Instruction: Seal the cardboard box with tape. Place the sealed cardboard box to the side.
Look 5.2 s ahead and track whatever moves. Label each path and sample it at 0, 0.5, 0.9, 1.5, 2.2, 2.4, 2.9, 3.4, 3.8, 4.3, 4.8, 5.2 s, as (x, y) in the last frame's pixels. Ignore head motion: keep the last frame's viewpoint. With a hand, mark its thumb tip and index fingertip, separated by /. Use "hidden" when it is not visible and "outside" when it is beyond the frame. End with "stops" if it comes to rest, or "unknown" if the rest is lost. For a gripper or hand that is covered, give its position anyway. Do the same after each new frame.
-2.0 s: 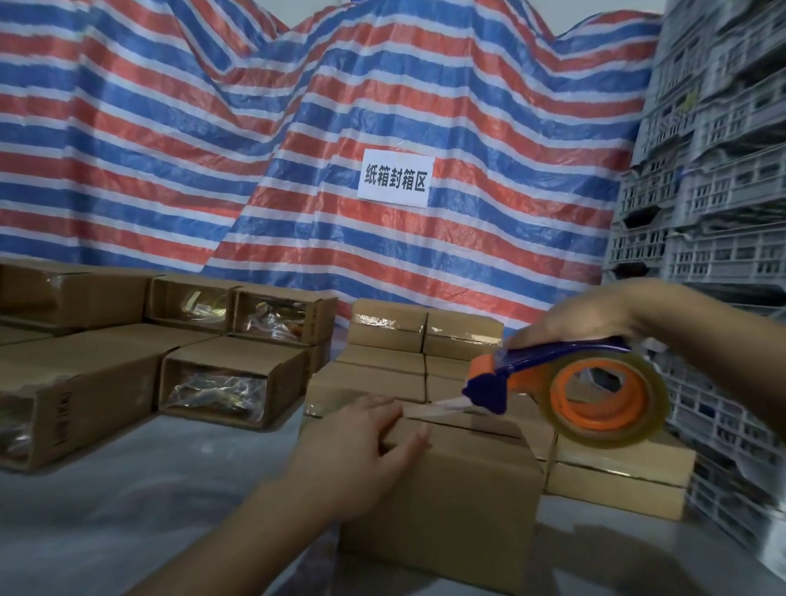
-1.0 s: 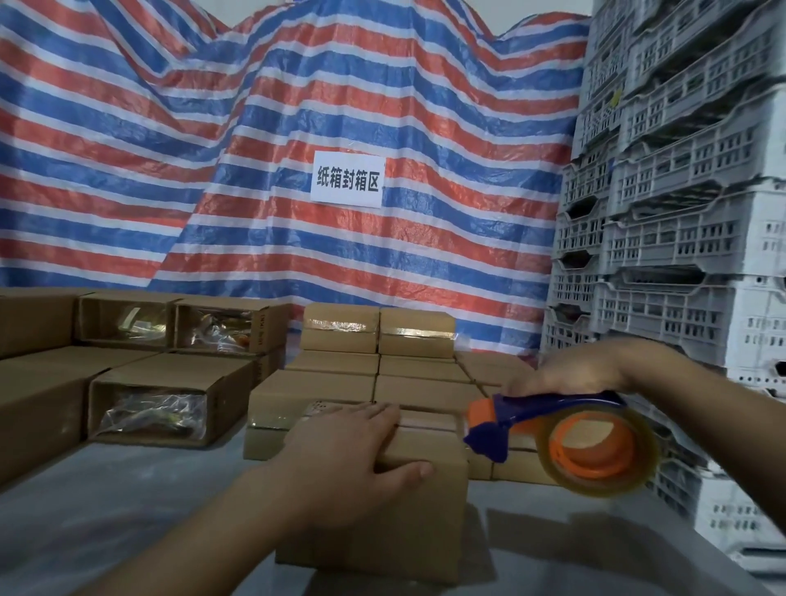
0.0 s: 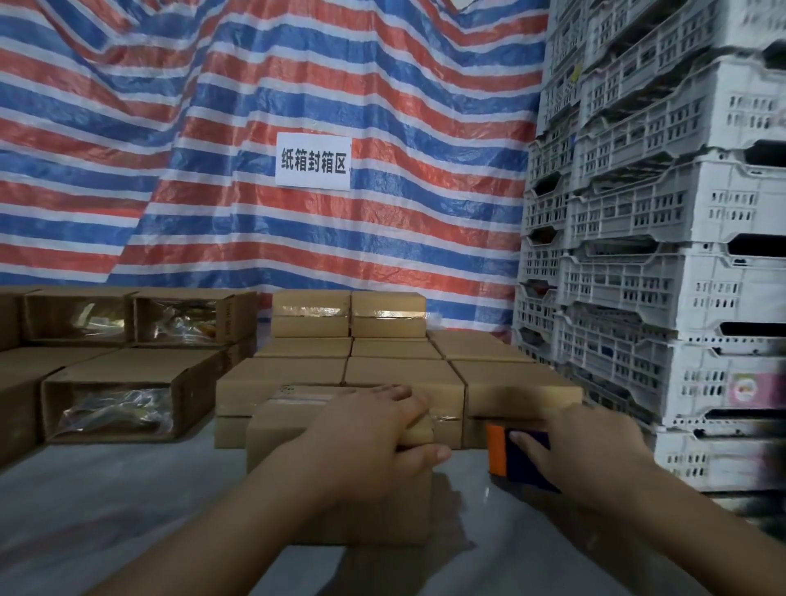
blue and orange tape dispenser: (540, 457) (563, 510) stops
brown cardboard box: (341, 467) (342, 471) (345, 477) (341, 470) (353, 435) (413, 302) (479, 305) (473, 312) (464, 315) stops
left hand: (447, 446)/(436, 385) (447, 448)/(431, 386) (413, 434)/(414, 388) (276, 356)/(287, 344) (279, 385)/(286, 381) (347, 259)/(338, 263) (442, 288)/(445, 294) (474, 305)/(452, 295) (459, 306)/(425, 296) (436, 275)/(422, 277) (378, 246)/(369, 265) (181, 332)/(178, 399)
right hand: (505, 431)/(555, 447) (476, 307)/(461, 309) (393, 371)/(387, 364) (404, 394)/(411, 360) (380, 435)/(419, 373) (455, 283)/(461, 283) (493, 274)/(512, 292) (482, 285)/(498, 304) (475, 294)/(489, 309) (485, 277)/(492, 285) (395, 252)/(404, 268) (281, 357)/(271, 394)

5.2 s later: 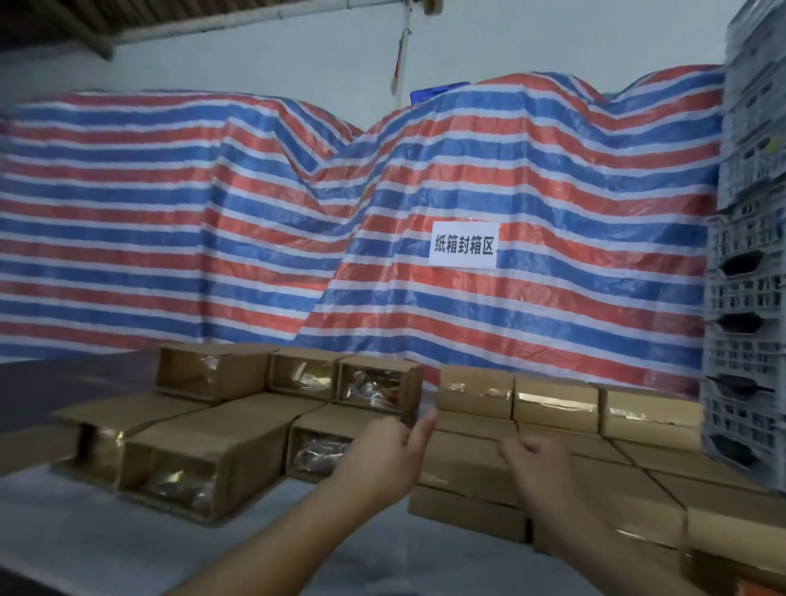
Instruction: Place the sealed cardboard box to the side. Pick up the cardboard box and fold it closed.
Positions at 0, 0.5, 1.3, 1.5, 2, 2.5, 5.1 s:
brown cardboard box: (215, 370) (215, 370) (219, 368) (218, 354) (329, 351) (487, 494) (543, 543)
left hand: (435, 412)/(423, 467) (280, 365)/(271, 398) (208, 343)/(217, 345) (224, 310)/(230, 313) (352, 274)/(360, 279) (574, 418)/(577, 431) (506, 465)/(491, 439)
right hand: (499, 443)/(503, 480) (338, 424)/(339, 437) (219, 357)/(256, 332) (203, 331)/(250, 304) (378, 261)/(383, 268) (637, 399)/(589, 424) (672, 495)/(636, 535)

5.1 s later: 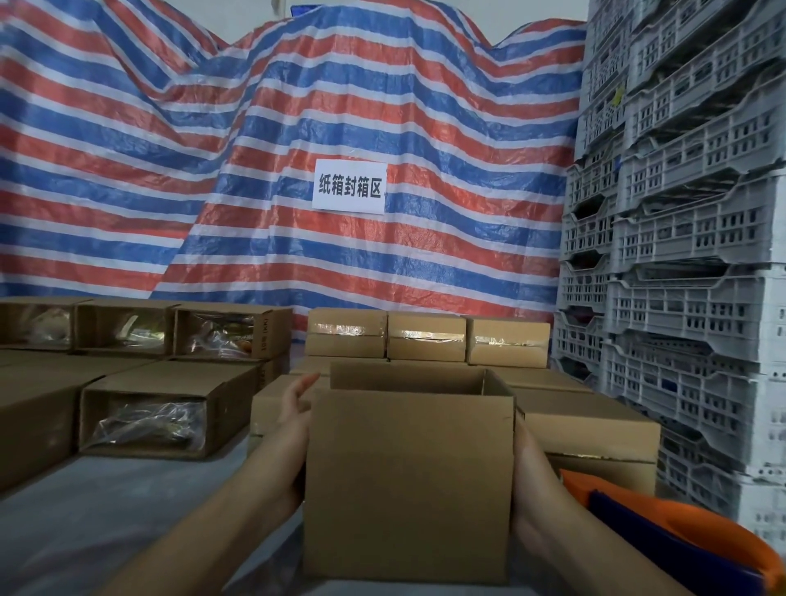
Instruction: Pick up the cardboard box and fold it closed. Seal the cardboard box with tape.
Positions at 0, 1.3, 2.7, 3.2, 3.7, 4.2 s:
brown cardboard box: (409, 473) (410, 475) (410, 497) (407, 494) (410, 495) (410, 505)
left hand: (340, 395)/(327, 368) (300, 346)/(369, 388) (344, 400)/(349, 375) (333, 399)/(347, 396) (452, 459)/(437, 390) (445, 449)/(435, 400)
right hand: (506, 401)/(467, 446) (475, 418)/(457, 438) (467, 415)/(447, 425) (473, 411)/(446, 406) (476, 416)/(449, 412) (539, 418)/(552, 437)

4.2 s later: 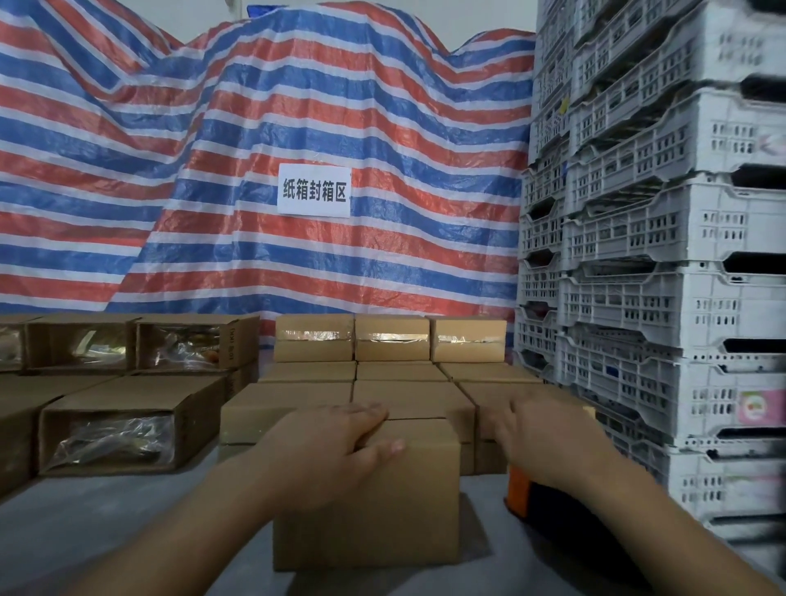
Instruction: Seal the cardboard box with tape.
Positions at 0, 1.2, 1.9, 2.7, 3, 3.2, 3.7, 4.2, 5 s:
blue and orange tape dispenser: (559, 516) (461, 340) (364, 351) (377, 356) (389, 364) (393, 368) (365, 380) (351, 389) (360, 383)
left hand: (401, 443)/(394, 399) (389, 405)/(392, 399) (308, 310)/(359, 363) (336, 350)/(341, 350) (315, 372)/(319, 372) (301, 393)/(303, 385) (264, 411)/(274, 417) (287, 435)/(291, 449) (283, 399)/(290, 414)
right hand: (486, 409)/(499, 425) (481, 293)/(464, 328) (395, 299)/(387, 334) (385, 300)/(378, 335) (384, 314)/(388, 344) (380, 320)/(388, 344) (337, 337)/(352, 356) (327, 349)/(353, 363) (332, 343)/(352, 360)

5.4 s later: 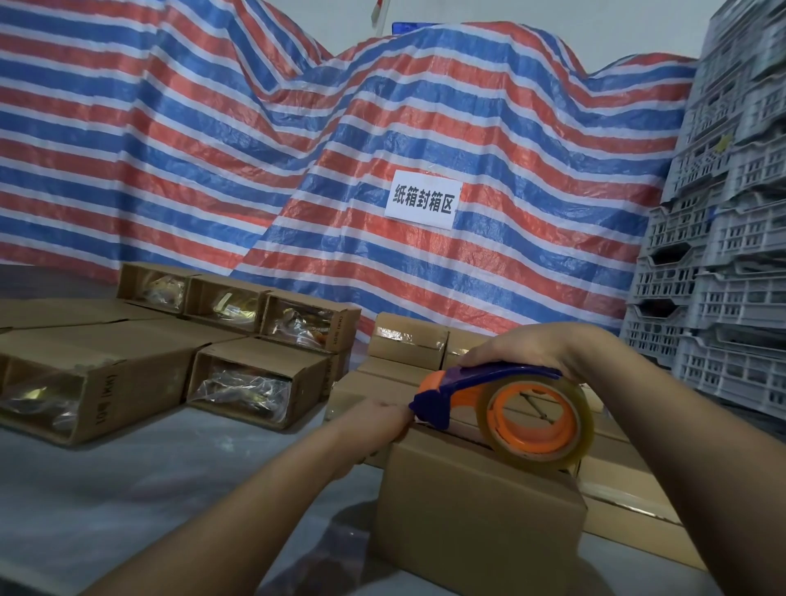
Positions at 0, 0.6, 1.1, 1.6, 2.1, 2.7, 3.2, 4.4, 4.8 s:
blue and orange tape dispenser: (513, 409) (530, 412) (615, 444) (645, 445) (709, 494) outside (725, 573) outside outside
brown cardboard box: (476, 514) (484, 518) (486, 517) (487, 525) (490, 525) (494, 525) (485, 521) stops
left hand: (413, 402)/(415, 425) (420, 407)/(413, 412) (389, 395)/(395, 424) (483, 449)/(472, 416) (552, 464)/(516, 419) (578, 511)/(576, 442) (568, 506)/(566, 449) (587, 504)/(548, 451) (452, 404)/(457, 399)
right hand: (452, 357)/(463, 378) (466, 362)/(478, 383) (521, 388)/(533, 407) (550, 384)/(552, 407) (595, 415)/(598, 444) (685, 434)/(714, 477) (642, 508)/(670, 509) (544, 414)/(523, 400) (550, 420)/(525, 409)

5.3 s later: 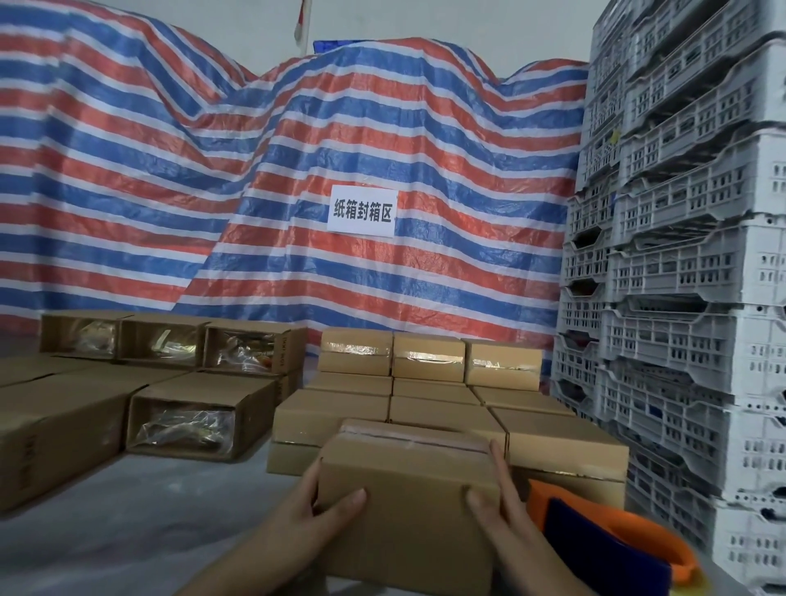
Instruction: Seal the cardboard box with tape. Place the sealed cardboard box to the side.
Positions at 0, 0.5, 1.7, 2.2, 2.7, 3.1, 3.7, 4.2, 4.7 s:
brown cardboard box: (409, 504) (400, 351) (357, 359) (356, 357) (343, 349) stops
open cardboard box with bagged goods: (254, 349) (254, 349) (254, 349) (254, 349) (254, 349) (254, 349) (251, 346) (262, 351) (247, 310)
left hand: (365, 490)/(354, 440) (350, 305)/(356, 318) (336, 330)/(334, 337) (317, 311)/(316, 323) (276, 347)/(278, 378) (203, 392)/(195, 459) (207, 317)/(204, 306) (228, 339)/(233, 319) (218, 261)/(223, 260)
right hand: (459, 460)/(495, 429) (455, 311)/(451, 323) (386, 337)/(380, 344) (393, 329)/(383, 340) (351, 343)/(343, 356) (253, 422)/(249, 438) (262, 323)/(278, 305) (275, 336)/(282, 333) (287, 274)/(289, 286)

